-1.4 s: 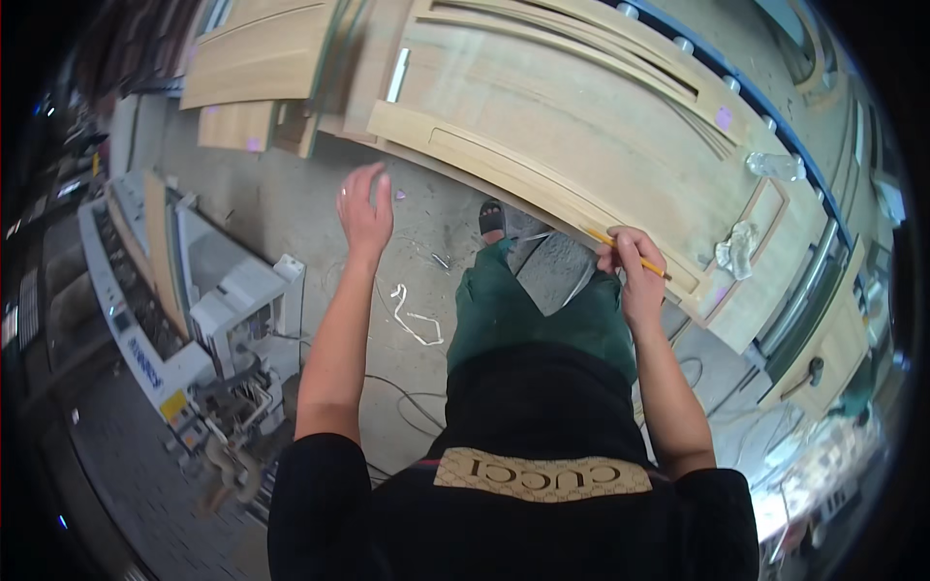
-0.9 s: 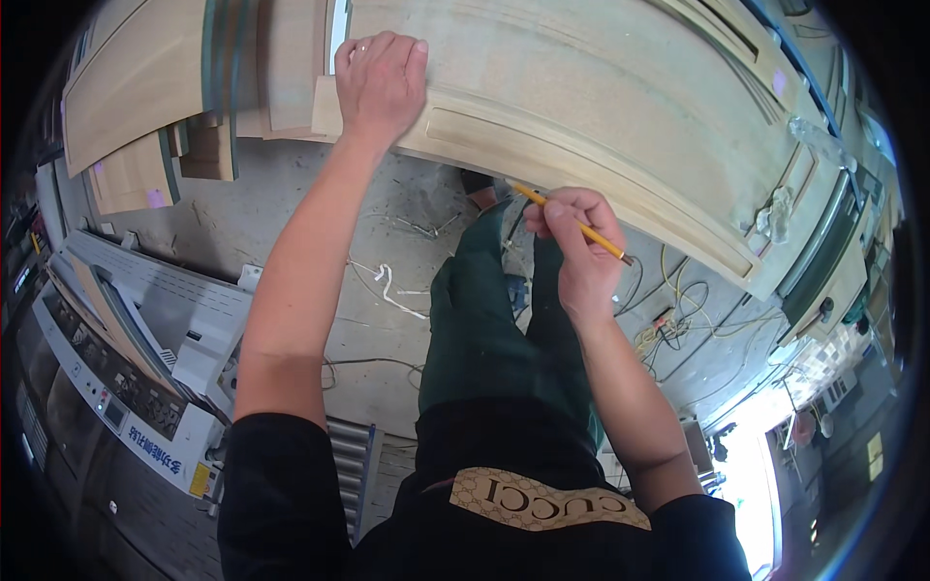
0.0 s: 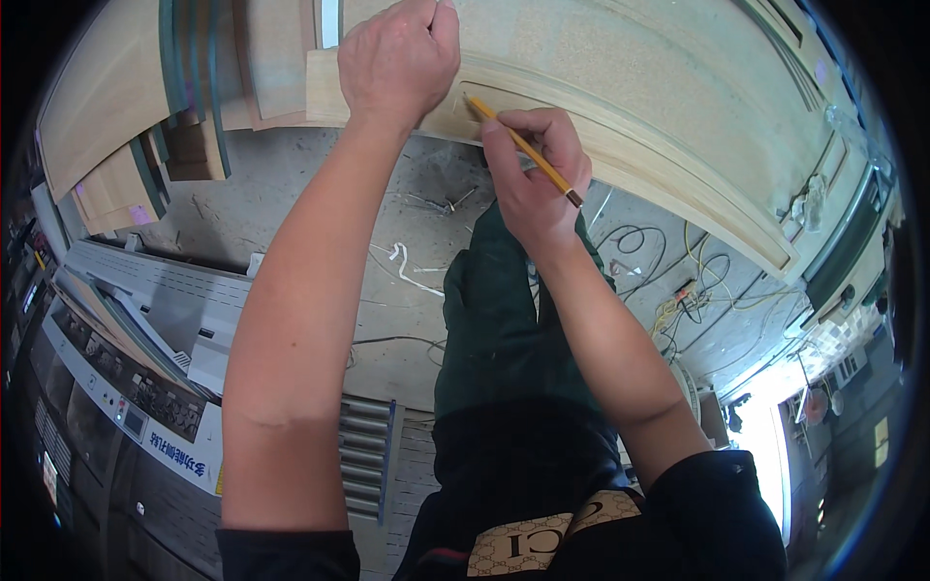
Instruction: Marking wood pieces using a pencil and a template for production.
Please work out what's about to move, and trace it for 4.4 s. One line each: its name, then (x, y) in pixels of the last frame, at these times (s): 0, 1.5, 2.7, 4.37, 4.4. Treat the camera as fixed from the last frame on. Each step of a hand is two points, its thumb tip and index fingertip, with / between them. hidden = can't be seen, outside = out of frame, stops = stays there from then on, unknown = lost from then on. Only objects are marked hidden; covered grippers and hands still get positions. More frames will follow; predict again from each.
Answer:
yellow pencil: (523, 148) (512, 141) (511, 83) (736, 175) (728, 172)
long slotted wooden template: (589, 128) (590, 132) (599, 132) (604, 139) (607, 140)
right hand: (489, 126)/(506, 120) (479, 118)/(493, 117) (474, 101)/(491, 96) (734, 162)/(722, 142) (725, 159)/(716, 141)

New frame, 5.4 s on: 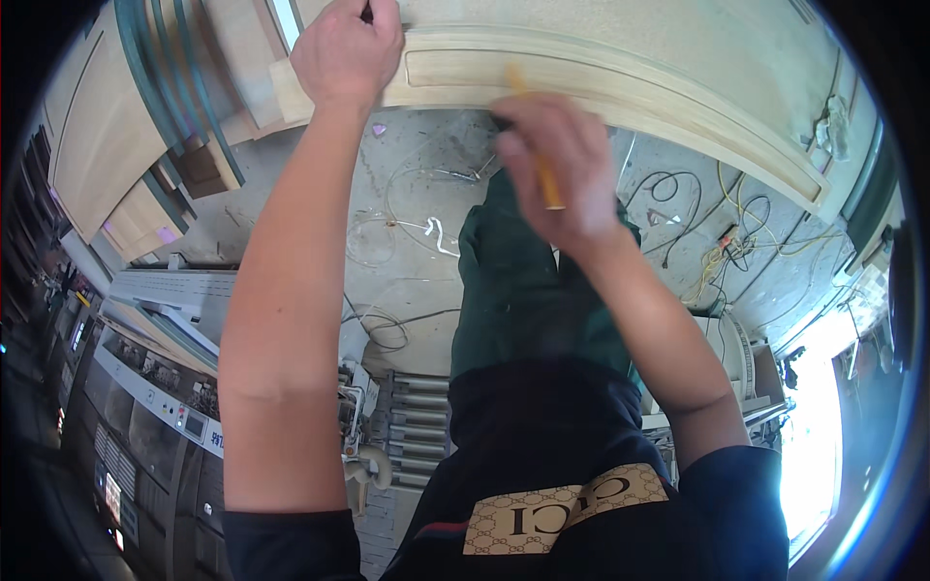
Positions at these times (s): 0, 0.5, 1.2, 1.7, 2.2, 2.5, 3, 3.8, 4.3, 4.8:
yellow pencil: (538, 142) (431, 120) (501, 120) (617, 138) (669, 150) (625, 138) (763, 145) (728, 91) (729, 91) (762, 111)
long slotted wooden template: (584, 77) (576, 80) (585, 84) (580, 83) (585, 84) (585, 84) (590, 84) (607, 90) (622, 94) (604, 89)
left hand: outside/(369, 19) outside/(368, 14) outside/(370, 14) outside/(371, 19) outside/(364, 22) (375, 1)/(362, 25) outside/(359, 22) outside/(363, 11) (542, 14)/outside (564, 5)/(549, 14)
right hand: (515, 137)/(507, 108) (407, 127)/(408, 101) (478, 111)/(479, 97) (597, 119)/(593, 109) (652, 130)/(648, 123) (619, 120)/(613, 116) (749, 123)/(737, 105) (718, 75)/(717, 59) (721, 77)/(722, 64) (754, 94)/(749, 61)

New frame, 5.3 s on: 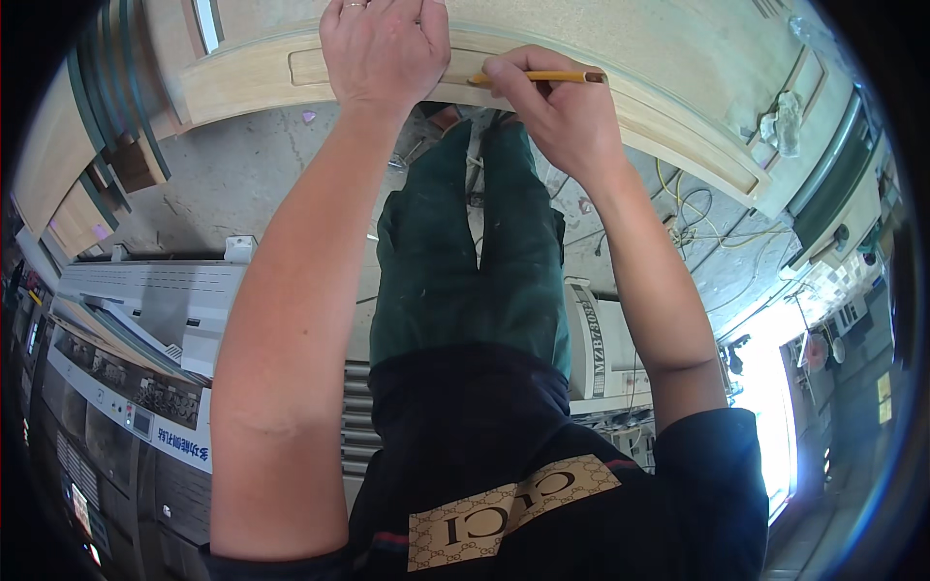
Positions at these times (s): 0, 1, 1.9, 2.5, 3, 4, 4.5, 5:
yellow pencil: (538, 77) (550, 70) (721, 154) (703, 134) (695, 122) (692, 137) (654, 188) (555, 133)
long slotted wooden template: (472, 68) (476, 71) (548, 86) (568, 88) (568, 93) (564, 85) (551, 79) (548, 75)
left hand: outside/(421, 10) outside/(413, 4) (426, 1)/(411, 12) (412, 1)/(401, 14) (407, 1)/(395, 12) (539, 18)/outside (528, 17)/(511, 3) (509, 13)/(495, 13)
right hand: (493, 66)/(491, 74) (512, 77)/(522, 85) (697, 136)/(705, 125) (673, 129)/(690, 112) (681, 110)/(685, 102) (689, 102)/(687, 104) (649, 148)/(651, 137) (546, 111)/(558, 102)

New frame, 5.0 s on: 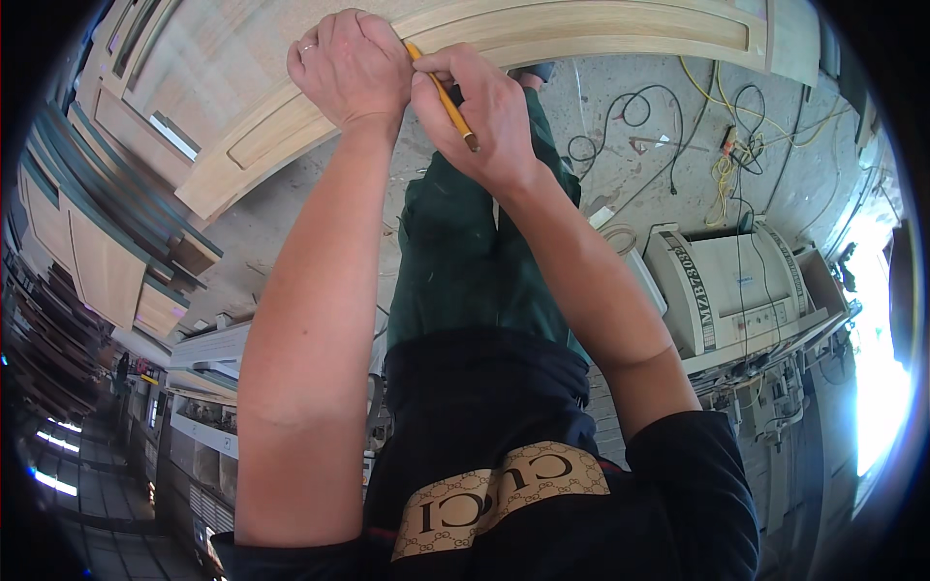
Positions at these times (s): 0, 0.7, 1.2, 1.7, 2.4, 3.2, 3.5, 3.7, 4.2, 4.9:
yellow pencil: (442, 96) (486, 79) (705, 79) outside outside (705, 15) (543, 12) (515, 8) outside (694, 14)
long slotted wooden template: (443, 41) (450, 43) (466, 39) (507, 29) (529, 20) (540, 24) (524, 26) (524, 27) (514, 29) (507, 32)
left hand: (358, 18)/(361, 23) (366, 19)/(365, 23) (359, 23)/(357, 28) (357, 21)/(361, 29) (384, 8)/(372, 1) outside outside outside outside outside
right hand: (419, 82)/(424, 67) (472, 57)/(475, 47) (696, 42)/(678, 26) outside outside outside (521, 15)/(516, 20) (501, 15)/(528, 32) (565, 10)/(587, 24) (665, 13)/(673, 28)

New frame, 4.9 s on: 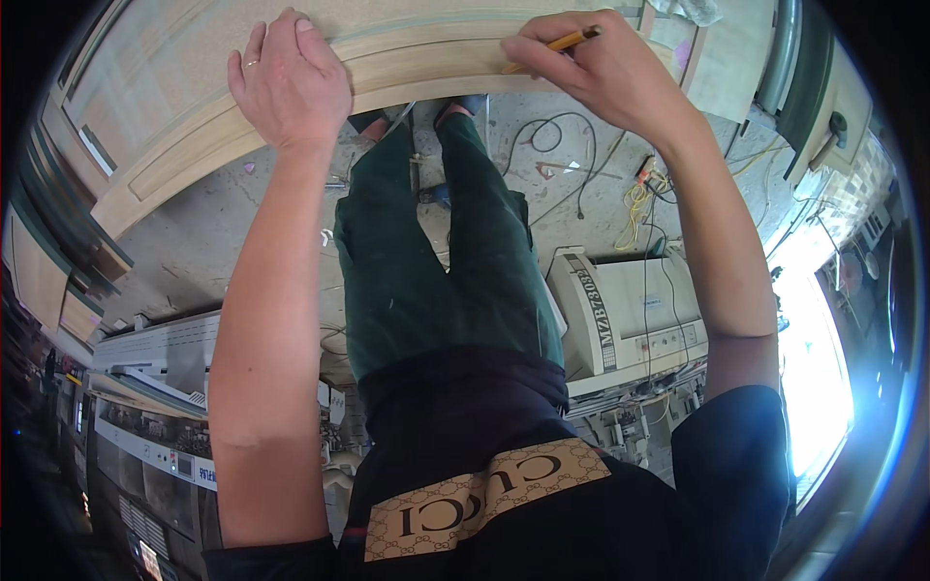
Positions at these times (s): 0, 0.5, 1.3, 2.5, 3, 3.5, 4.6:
yellow pencil: (559, 45) (635, 67) (672, 66) (615, 130) (458, 113) (578, 108) (591, 36)
long slotted wooden template: (363, 74) (383, 66) (408, 64) (392, 67) (363, 70) (365, 67) (384, 65)
right hand: (518, 47)/(531, 63) (592, 67)/(593, 62) (635, 64)/(650, 78) (595, 115)/(598, 99) (436, 106)/(432, 85) (556, 82)/(549, 70) (566, 45)/(582, 24)

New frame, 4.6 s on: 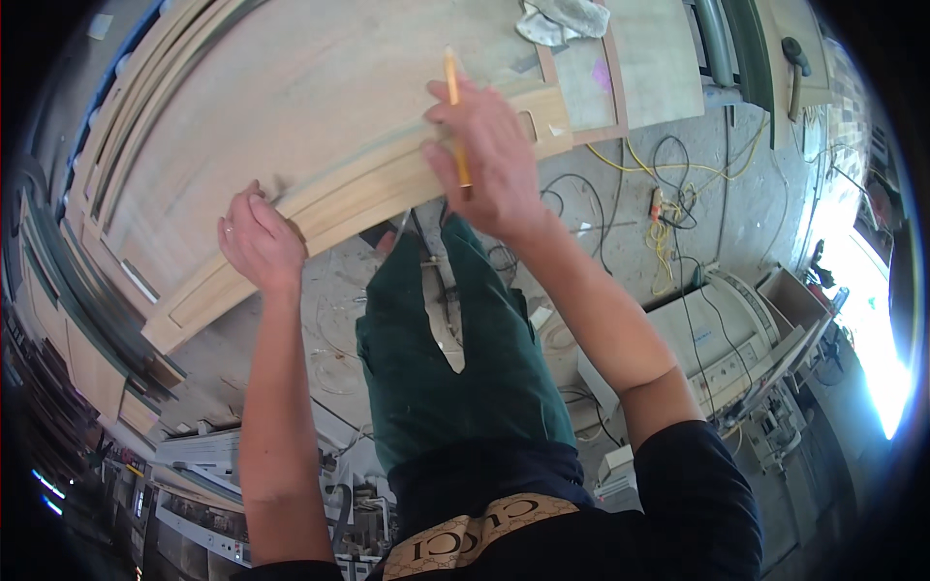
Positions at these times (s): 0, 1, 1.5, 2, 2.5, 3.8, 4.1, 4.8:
yellow pencil: (458, 123) (403, 130) (554, 181) (503, 183) (549, 165) (532, 139) (529, 153) (546, 253)
long slotted wooden template: (334, 205) (346, 202) (361, 181) (366, 180) (362, 183) (343, 194) stops
left hand: (256, 199)/(257, 186) (341, 140)/(329, 122) (343, 138)/(338, 125) (340, 142)/(339, 131) (341, 142)/(339, 130) stops
right hand: (444, 143)/(441, 119) (386, 158)/(392, 126) (543, 165)/(537, 137) (489, 168)/(483, 153) (537, 151)/(530, 134) (516, 132)/(512, 119) (522, 139)/(513, 128) (530, 265)/(522, 246)

